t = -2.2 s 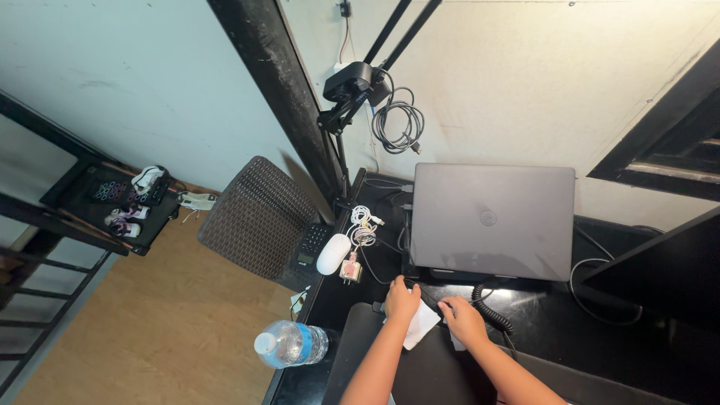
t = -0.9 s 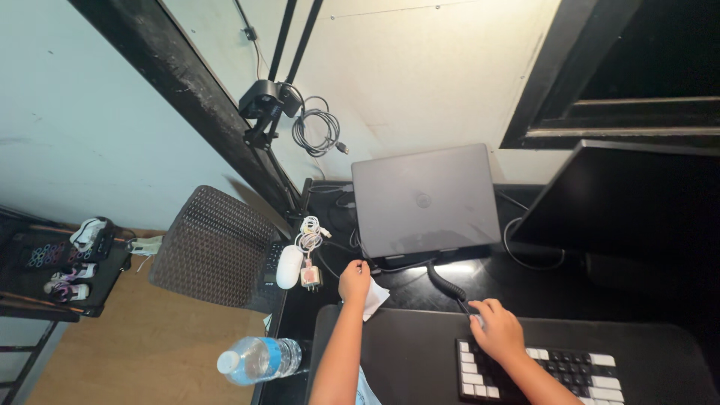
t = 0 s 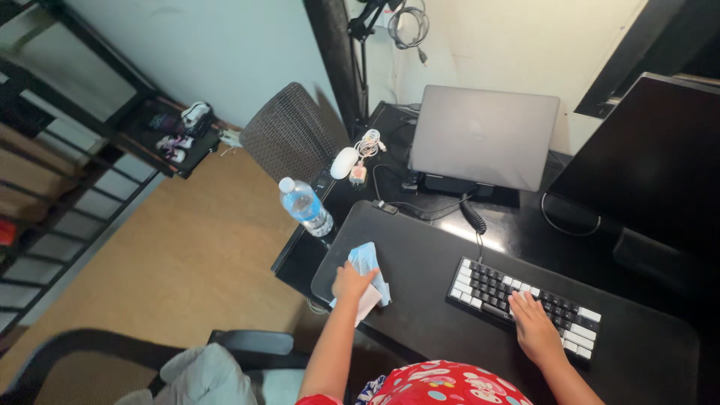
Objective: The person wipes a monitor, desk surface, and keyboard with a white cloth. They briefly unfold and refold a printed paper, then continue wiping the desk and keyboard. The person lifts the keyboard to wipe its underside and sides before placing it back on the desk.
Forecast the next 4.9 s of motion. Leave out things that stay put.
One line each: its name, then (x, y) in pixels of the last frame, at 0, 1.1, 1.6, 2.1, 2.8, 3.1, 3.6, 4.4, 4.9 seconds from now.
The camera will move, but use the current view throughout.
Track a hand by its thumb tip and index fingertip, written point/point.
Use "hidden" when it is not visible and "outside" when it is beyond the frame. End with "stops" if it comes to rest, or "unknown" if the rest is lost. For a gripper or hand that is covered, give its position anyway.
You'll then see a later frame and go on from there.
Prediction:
black and white keyboard: (523, 308) (540, 319) stops
crumpled white wipe: hidden (551, 351) (538, 351) (536, 348) (534, 355) (527, 349) (548, 351) (515, 335) (456, 332)
folded white printed sheet: (364, 304) (491, 334) (470, 310) (413, 291) (435, 300) (502, 324) (518, 330) (482, 310) (423, 322)
light blue pouch: (370, 270) (539, 304) (507, 283) (420, 225) stops
left hand: (376, 272)/(348, 264) (519, 309)/(514, 294) (476, 276)/(472, 270) (409, 264)/(397, 255) (442, 276)/(435, 266) (508, 293)/(505, 282) (511, 311)/(506, 306) (470, 306)/(469, 303) (410, 324)/(410, 322)
right hand: (514, 314)/(509, 295) (543, 336)/(545, 326) (532, 337)/(533, 323) (531, 335)/(528, 325) (527, 343)/(528, 331) (510, 348)/(529, 322) (535, 340)/(539, 331) (505, 305)/(498, 315) (440, 320)/(444, 328)

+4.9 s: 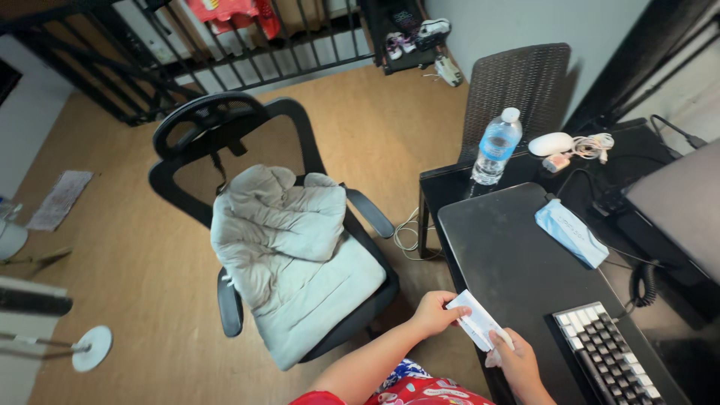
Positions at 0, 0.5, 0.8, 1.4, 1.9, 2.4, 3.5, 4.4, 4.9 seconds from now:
crumpled white wipe: (497, 352) (474, 364) (451, 339) (487, 392) outside outside outside outside (495, 352)
folded white printed sheet: (477, 320) (460, 309) (362, 261) hidden hidden hidden hidden hidden hidden
left hand: (468, 310)/(468, 309) (454, 304)/(461, 305) (362, 250)/(369, 251) (424, 278)/(435, 240) (463, 353)/(489, 346) (455, 349)/(481, 365) (456, 351)/(484, 359) (445, 311)/(461, 297) (464, 342)/(479, 326)
right hand: (492, 333)/(488, 341) (477, 344)/(468, 347) (448, 325)/(444, 329) (493, 398)/(518, 404) outside outside outside outside outside/(560, 401)

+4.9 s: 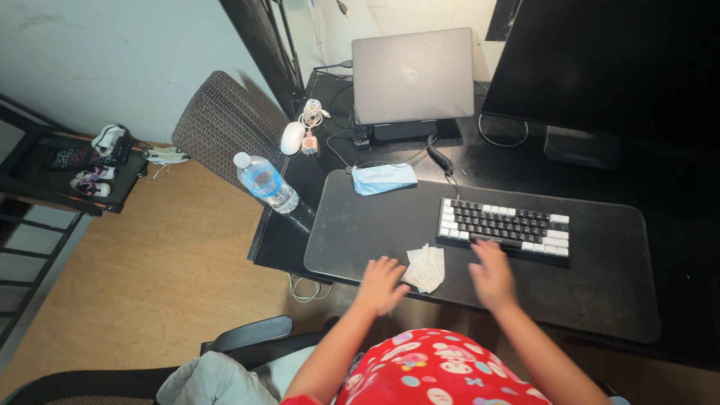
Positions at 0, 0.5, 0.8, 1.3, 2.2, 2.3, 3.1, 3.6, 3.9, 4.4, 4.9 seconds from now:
crumpled white wipe: (424, 268) (415, 235) (402, 247) (415, 242) (413, 230) (413, 230) (343, 237) (399, 219) (406, 248) (520, 292) (567, 285)
light blue pouch: (384, 178) (384, 178) (384, 178) (384, 178) (384, 178) (376, 171) (294, 222) stops
left hand: (406, 289)/(400, 267) (440, 256)/(420, 232) (429, 266)/(405, 243) (433, 266)/(419, 238) (375, 216)/(379, 195) (375, 220)/(379, 197) (313, 266)/(303, 249) (346, 267)/(347, 251) (369, 261)/(370, 236) (383, 258)/(389, 228) (441, 248)/(454, 224)
right hand: (475, 267)/(476, 248) (579, 313)/(591, 298) (565, 280)/(570, 258) (471, 281)/(461, 272) (401, 257)/(406, 229) (401, 254)/(406, 227) (344, 271)/(337, 240) (381, 250)/(394, 220) (391, 283)/(398, 251) (484, 301)/(513, 286) (528, 296)/(560, 281)

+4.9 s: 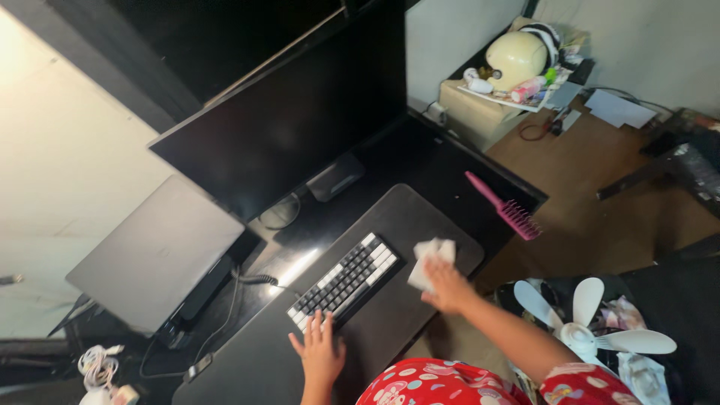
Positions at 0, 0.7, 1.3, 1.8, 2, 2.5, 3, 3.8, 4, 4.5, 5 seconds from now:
black and white keyboard: (344, 285) (344, 285) (344, 285) (344, 285) (344, 285) (358, 281) (357, 290) (355, 296) (357, 296) (354, 309) (336, 318)
crumpled white wipe: (432, 262) (452, 193) (415, 216) (417, 221) (431, 196) (449, 192) (384, 241) (340, 296) (319, 323) (387, 279) (383, 298)
left hand: (341, 341)/(328, 315) (361, 305)/(348, 282) (369, 297)/(355, 273) (396, 274)/(380, 242) (395, 277)/(380, 244) (354, 321)/(301, 294) (338, 326)/(298, 313) (324, 331)/(300, 320) (325, 333)/(299, 321) (331, 338)/(307, 329) (310, 329)/(273, 317)
right hand: (424, 296)/(427, 263) (440, 215)/(444, 190) (414, 219)/(408, 218) (409, 252)/(407, 223) (419, 225)/(422, 199) (453, 198)/(444, 192) (391, 239)/(383, 231) (332, 301)/(344, 296) (315, 324)/(319, 316) (377, 276)/(389, 271) (387, 316)/(371, 291)

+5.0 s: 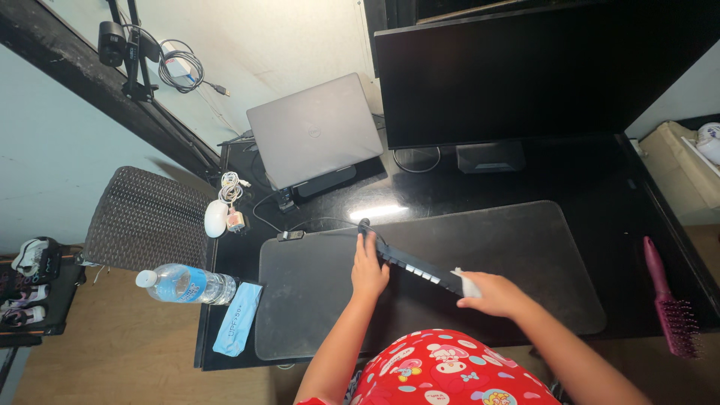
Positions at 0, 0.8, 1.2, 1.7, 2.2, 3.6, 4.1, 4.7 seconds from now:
black and white keyboard: (419, 270) (397, 250) (404, 229) (414, 230) (406, 228) (386, 221) (377, 221) (403, 245)
crumpled white wipe: (467, 285) (415, 252) (410, 241) (402, 209) (401, 203) (422, 246) (407, 280) (387, 228)
left hand: (388, 263)/(369, 233) (398, 252)/(398, 241) (364, 223)/(407, 215) (382, 226)/(411, 218) (400, 251)/(404, 221) (404, 226)/(392, 215) (342, 218)/(374, 195) (366, 226)/(398, 199)
right hand: (461, 301)/(459, 271) (416, 273)/(414, 244) (408, 280)/(401, 236) (399, 243)/(391, 205) (401, 243)/(390, 208) (425, 261)/(422, 231) (415, 300)/(402, 262) (387, 234)/(391, 197)

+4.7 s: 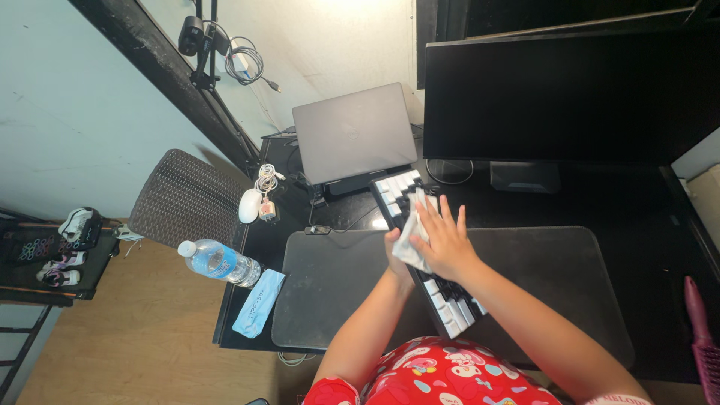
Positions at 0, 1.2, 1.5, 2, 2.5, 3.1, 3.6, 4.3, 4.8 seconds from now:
black and white keyboard: (429, 253) (408, 237) (378, 216) (405, 224) (433, 242) (406, 220) (385, 226) (419, 241) (423, 236)
crumpled white wipe: (414, 234) (405, 238) (413, 261) (426, 256) (423, 238) (407, 274) (451, 265) (467, 285) (455, 273)
left hand: (394, 229)/(428, 208) (374, 219)/(409, 195) (352, 218)/(379, 187) (383, 224)/(410, 196) (411, 228)/(448, 206) (375, 216)/(398, 197) (344, 215)/(378, 186) (369, 218)/(421, 194) (419, 223)/(408, 220)
right hand: (414, 240)/(422, 205) (405, 260)/(410, 223) (411, 281)/(419, 245) (420, 265)/(440, 224) (418, 221)/(438, 179) (410, 275)/(406, 241) (458, 266)/(458, 244) (451, 268)/(440, 258) (441, 275)/(450, 247)

